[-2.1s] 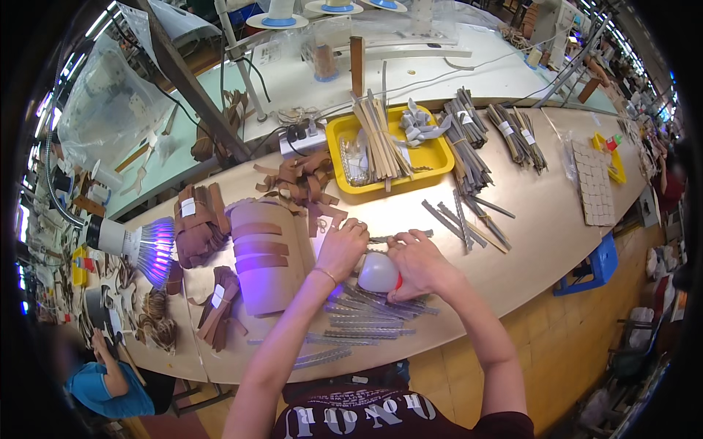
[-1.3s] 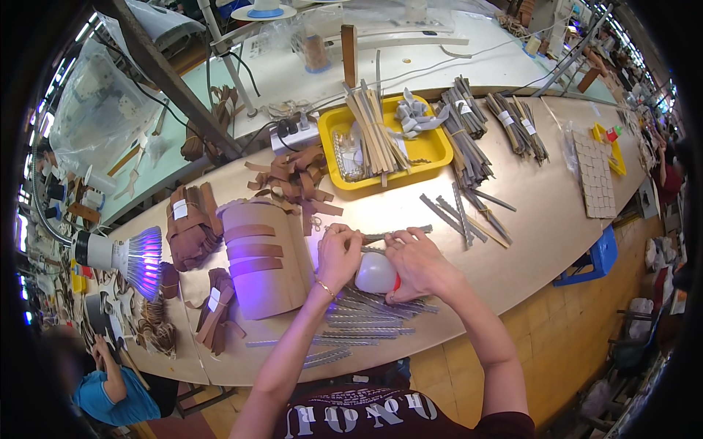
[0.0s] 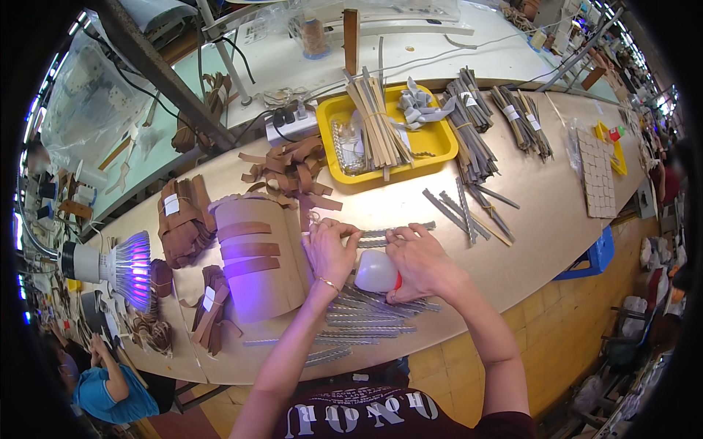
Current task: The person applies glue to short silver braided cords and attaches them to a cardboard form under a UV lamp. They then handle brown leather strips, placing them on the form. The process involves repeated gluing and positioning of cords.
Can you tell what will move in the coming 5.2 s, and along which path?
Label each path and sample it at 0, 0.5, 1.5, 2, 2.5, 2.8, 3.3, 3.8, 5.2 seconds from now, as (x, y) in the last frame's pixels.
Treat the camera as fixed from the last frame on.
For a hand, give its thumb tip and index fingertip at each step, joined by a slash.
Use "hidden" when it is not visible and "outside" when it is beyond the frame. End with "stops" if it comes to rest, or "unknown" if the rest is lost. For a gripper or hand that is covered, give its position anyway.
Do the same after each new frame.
glue bottle with red label and green cap: (379, 272) (417, 259) (510, 289) (513, 287) (525, 311) (455, 316) (456, 315) (458, 319) (518, 289)
silver braided cord: (394, 230) (388, 236) (405, 242) stops
silver braided cord: (445, 210) (445, 210) (449, 216) (449, 209) (457, 270) (454, 269) (456, 269) (453, 270) (445, 276)
left hand: (358, 234)/(353, 234) (382, 237)/(380, 220) (439, 212)/(437, 203) (419, 205)/(421, 200) (425, 282)/(443, 262) (428, 296)/(443, 264) (428, 302)/(442, 266) (435, 305)/(445, 266) (452, 322)/(457, 281)
right hand: (393, 296)/(395, 251) (414, 294)/(401, 242) (520, 301)/(498, 276) (523, 296)/(503, 272) (529, 323)/(516, 286) (442, 337)/(453, 281) (442, 330)/(451, 294) (444, 329)/(453, 300) (502, 276)/(515, 276)

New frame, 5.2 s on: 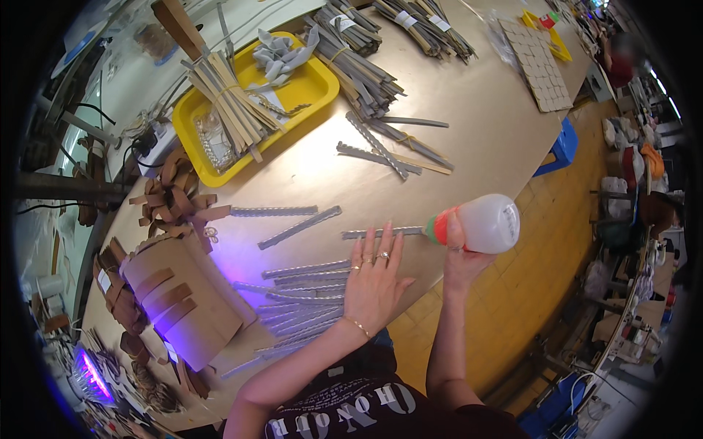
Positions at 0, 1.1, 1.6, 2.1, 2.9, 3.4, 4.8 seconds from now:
glue bottle with red label and green cap: (475, 225) (424, 219) (525, 226) (489, 204) (463, 218) (437, 222) (441, 216)
silver braided cord: (382, 232) (356, 229) (388, 232) stops
silver braided cord: (379, 159) (379, 159) (379, 159) (376, 173) (397, 187) (381, 192) (380, 189)
left hand: (411, 278)/(398, 232) (365, 272)/(342, 229) (352, 228)/(344, 208) (351, 180)/(347, 175) (381, 203)/(377, 190) (369, 206)/(369, 195) (351, 203)/(361, 191)
right hand: (449, 216)/(467, 209) (390, 213)/(411, 205) (538, 220)/(529, 209) (506, 200)/(489, 188) (468, 221)/(447, 178) (433, 233)/(418, 204) (440, 223)/(421, 184)

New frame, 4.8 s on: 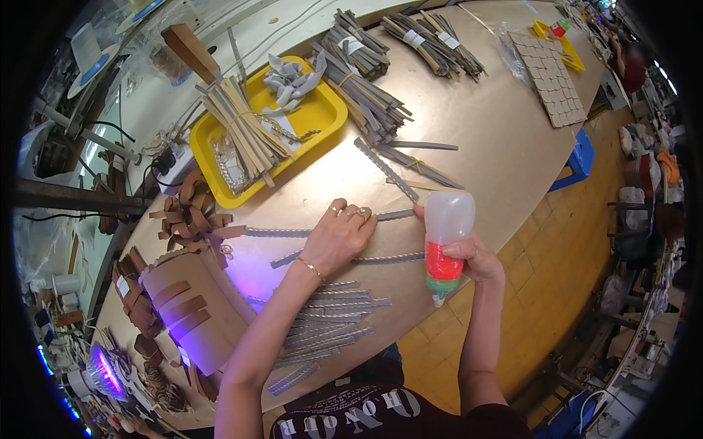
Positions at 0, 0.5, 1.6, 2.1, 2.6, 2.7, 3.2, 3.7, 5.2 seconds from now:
glue bottle with red label and green cap: (448, 244) (449, 243) (494, 178) (471, 190) (413, 198) (418, 197) (498, 193) (519, 216) (510, 234)
silver braided cord: (389, 216) (389, 216) (405, 211) (398, 213) (370, 219) (376, 218) (405, 212) (415, 214) (406, 249)
silver braided cord: (387, 170) (387, 170) (387, 170) (387, 170) (387, 170) (387, 170) (387, 170) (387, 170) (408, 221)
left hand: (361, 229)/(371, 218) (361, 230)/(371, 218) (361, 233)/(371, 218) (358, 238)/(372, 220) (359, 242)/(368, 219) (359, 242)/(368, 219) (362, 240)/(368, 219) (398, 230)/(396, 218) (368, 225)/(375, 207)
right hand: (446, 252)/(431, 211) (447, 252)/(429, 211) (472, 174)/(487, 171) (443, 185)/(461, 181) (378, 198)/(399, 192) (382, 198)/(403, 191) (478, 184)/(490, 186) (537, 211)/(523, 201) (500, 224)/(510, 219)

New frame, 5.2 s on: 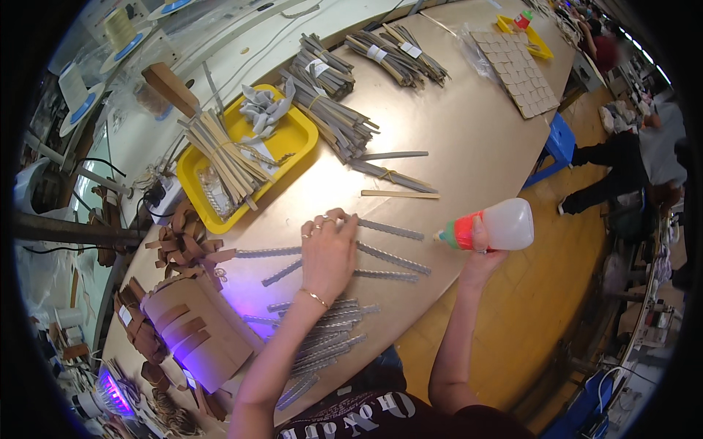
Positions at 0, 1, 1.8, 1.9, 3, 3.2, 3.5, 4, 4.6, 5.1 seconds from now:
glue bottle with red label and green cap: (489, 228) (469, 232) (410, 217) (398, 211) (472, 233) (510, 244) (510, 237) (471, 188) (477, 181) (477, 181)
silver braided cord: (386, 228) (384, 229) (366, 224) (361, 222) (387, 229) stops
thin tan strip: (400, 194) (400, 194) (400, 194) (400, 194) (400, 194) (400, 194) (403, 193) (385, 180) stops
left hand: (350, 237)/(354, 220) (340, 239)/(342, 215) (344, 241)/(346, 217) (345, 242)/(346, 217) (345, 237)/(342, 216) (358, 210)/(355, 199) (367, 194)/(363, 193) (322, 269)/(316, 244) (260, 398)/(250, 396) (218, 366)/(179, 358)
right hand: (476, 220)/(488, 214) (449, 225)/(460, 221) (388, 213)/(401, 206) (378, 207)/(391, 201) (458, 225)/(466, 222) (511, 231)/(510, 228) (522, 230)/(511, 221) (460, 165)/(479, 154) (495, 176)/(516, 162) (264, 324)/(262, 316)

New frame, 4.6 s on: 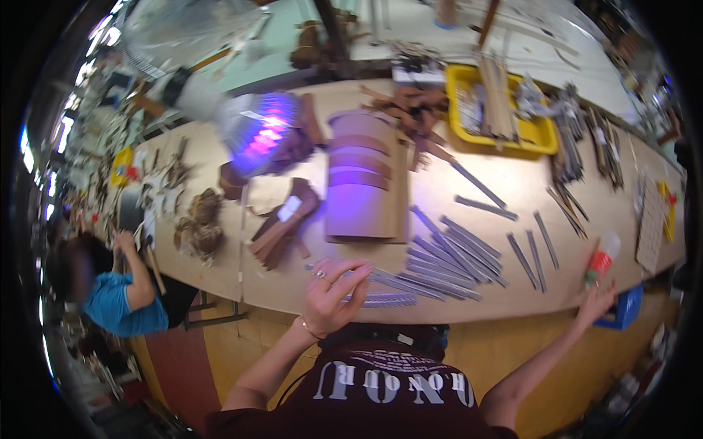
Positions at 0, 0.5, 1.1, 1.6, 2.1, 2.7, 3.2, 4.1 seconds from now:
silver braided cord: hidden hidden hidden (472, 235) (465, 232) (485, 248) (391, 211) (360, 191)
curved cardboard form with brown strips: (362, 178) (362, 178) (362, 178) (366, 177) (361, 194) stops
left hand: (362, 279)/(369, 267) (315, 224)/(287, 186) (303, 213)/(286, 180) (341, 236)/(349, 212) (329, 255)/(342, 233) (336, 254)/(323, 229) (329, 231)/(325, 212) (376, 255)/(345, 208)
right hand: (600, 275)/(614, 279) (454, 221)/(465, 214) (454, 193)/(464, 186) (504, 233)/(511, 230) (455, 262)/(462, 252) (479, 251)/(489, 250) (403, 223)/(409, 211) (375, 186)/(381, 173)

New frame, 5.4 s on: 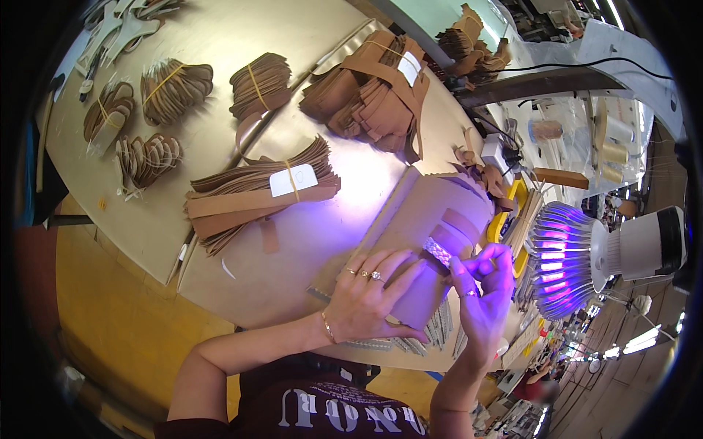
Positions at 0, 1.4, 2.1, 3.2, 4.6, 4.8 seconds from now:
silver braided cord: (442, 255) (424, 308) (440, 264) stops
left hand: (422, 337)/(417, 263) (407, 299)/(409, 291) (412, 296)/(414, 265) (421, 302)/(422, 266) stops
right hand: (455, 263)/(476, 261) (439, 317)/(448, 308) (447, 258)/(473, 259) (448, 260)/(474, 266) stops

